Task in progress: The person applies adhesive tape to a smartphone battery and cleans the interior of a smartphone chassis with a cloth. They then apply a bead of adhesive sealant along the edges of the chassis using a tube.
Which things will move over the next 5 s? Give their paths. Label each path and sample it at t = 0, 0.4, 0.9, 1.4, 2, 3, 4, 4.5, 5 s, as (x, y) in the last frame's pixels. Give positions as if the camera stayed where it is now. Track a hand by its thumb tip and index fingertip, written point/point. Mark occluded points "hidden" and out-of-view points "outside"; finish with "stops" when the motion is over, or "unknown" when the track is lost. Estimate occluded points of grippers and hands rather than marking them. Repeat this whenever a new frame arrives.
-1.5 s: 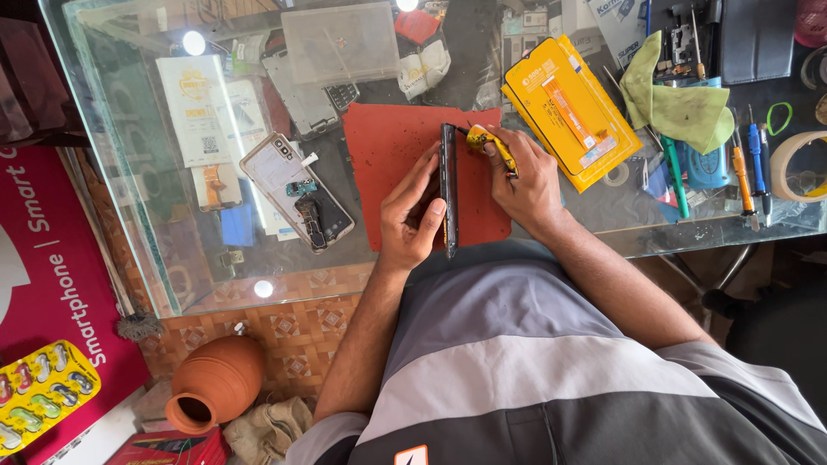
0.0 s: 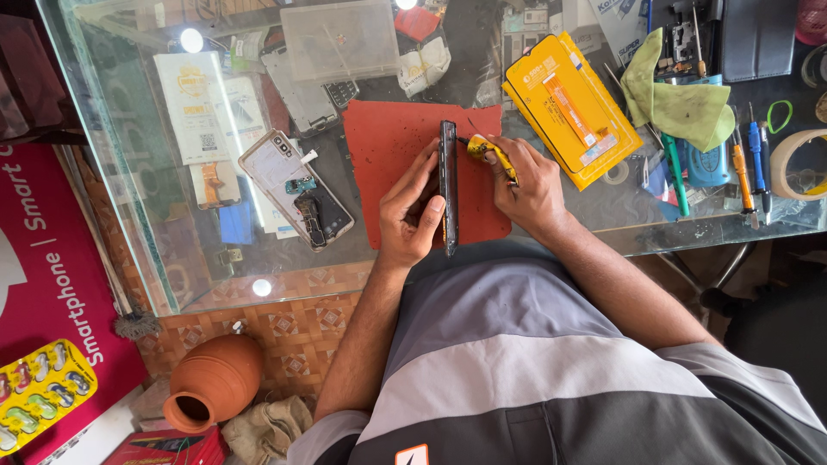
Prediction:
black smartphone chassis with silver interior: (448, 187) (448, 187) (448, 187) (449, 186) (449, 184) (449, 182) (444, 182) (427, 177) (440, 166)
yellow adhesive tube with black nozzle: (491, 154) (491, 156) (492, 160) (492, 163) (493, 169) (493, 183) (546, 155) (541, 149) (498, 175)
right hand: (491, 155)/(491, 138) (492, 160)/(492, 141) (492, 163)/(491, 144) (492, 168)/(491, 150) (493, 173)/(491, 156) (497, 188)/(492, 167) (542, 162)/(531, 150) (534, 157)/(522, 144) (492, 177)/(493, 162)

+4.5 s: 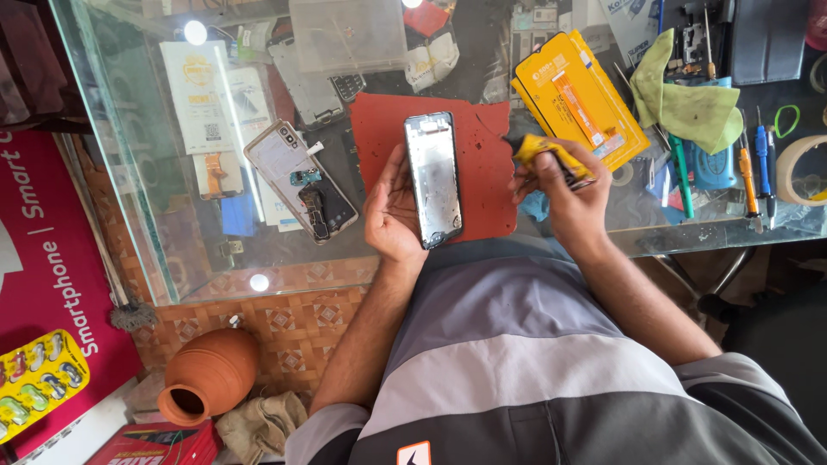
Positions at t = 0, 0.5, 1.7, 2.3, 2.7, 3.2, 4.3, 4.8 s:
black smartphone chassis with silver interior: (434, 178) (448, 167) stops
yellow adhesive tube with black nozzle: (549, 154) (505, 179) (496, 181) (497, 187) (498, 191) (499, 196) (500, 210) (500, 215)
left hand: (376, 185)/(401, 145) (437, 178)/(428, 128) stops
right hand: (541, 161)/(530, 148) (499, 180)/(501, 165) (497, 185)/(494, 164) (498, 191)/(494, 170) (497, 193)/(495, 173) (500, 200)/(495, 180) (506, 215)/(492, 192) (515, 223)/(493, 197)

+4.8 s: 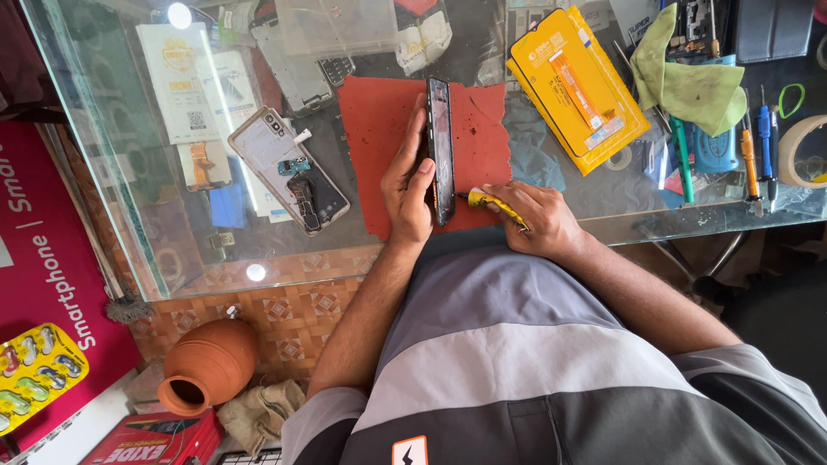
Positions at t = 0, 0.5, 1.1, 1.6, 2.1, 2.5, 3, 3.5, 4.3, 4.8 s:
black smartphone chassis with silver interior: (441, 151) (440, 151) (440, 151) (440, 152) (440, 152) (439, 153) (439, 153) (439, 154) (420, 153) (421, 151)
yellow adhesive tube with black nozzle: (495, 204) (496, 212) (498, 223) (494, 164) (492, 163) (491, 164) (492, 175) (495, 181) (508, 207) (500, 213)
right hand: (509, 212)/(487, 186) (506, 217)/(484, 193) (505, 224)/(485, 204) (493, 169)/(490, 149) (490, 168)/(488, 148) (490, 170)/(487, 148) (492, 178)/(486, 159) (491, 181)/(488, 163) (518, 218)/(488, 200) (503, 222)/(477, 207)

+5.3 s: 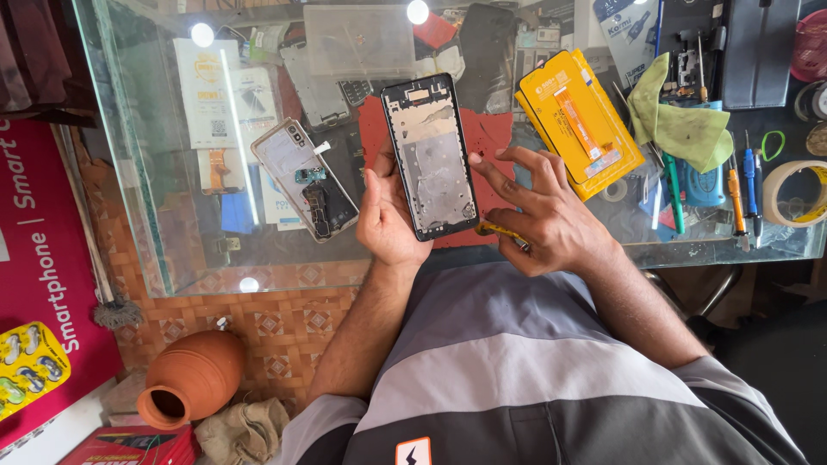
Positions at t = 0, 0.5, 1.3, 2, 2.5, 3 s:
black smartphone chassis with silver interior: (430, 156) (434, 151) (404, 155) (389, 163) stops
yellow adhesive tube with black nozzle: (501, 231) (503, 232) (562, 179) hidden hidden (544, 158)
left hand: (363, 172)/(405, 129) (364, 166)/(401, 120) (331, 178)/(370, 125) (304, 189)/(358, 120) (309, 182)/(356, 122) (352, 177)/(356, 130)
right hand: (509, 234)/(488, 222) (514, 236)/(488, 224) (582, 172)/(547, 165) (540, 202)/(538, 185) (547, 210)/(544, 194) (540, 167)/(529, 151)

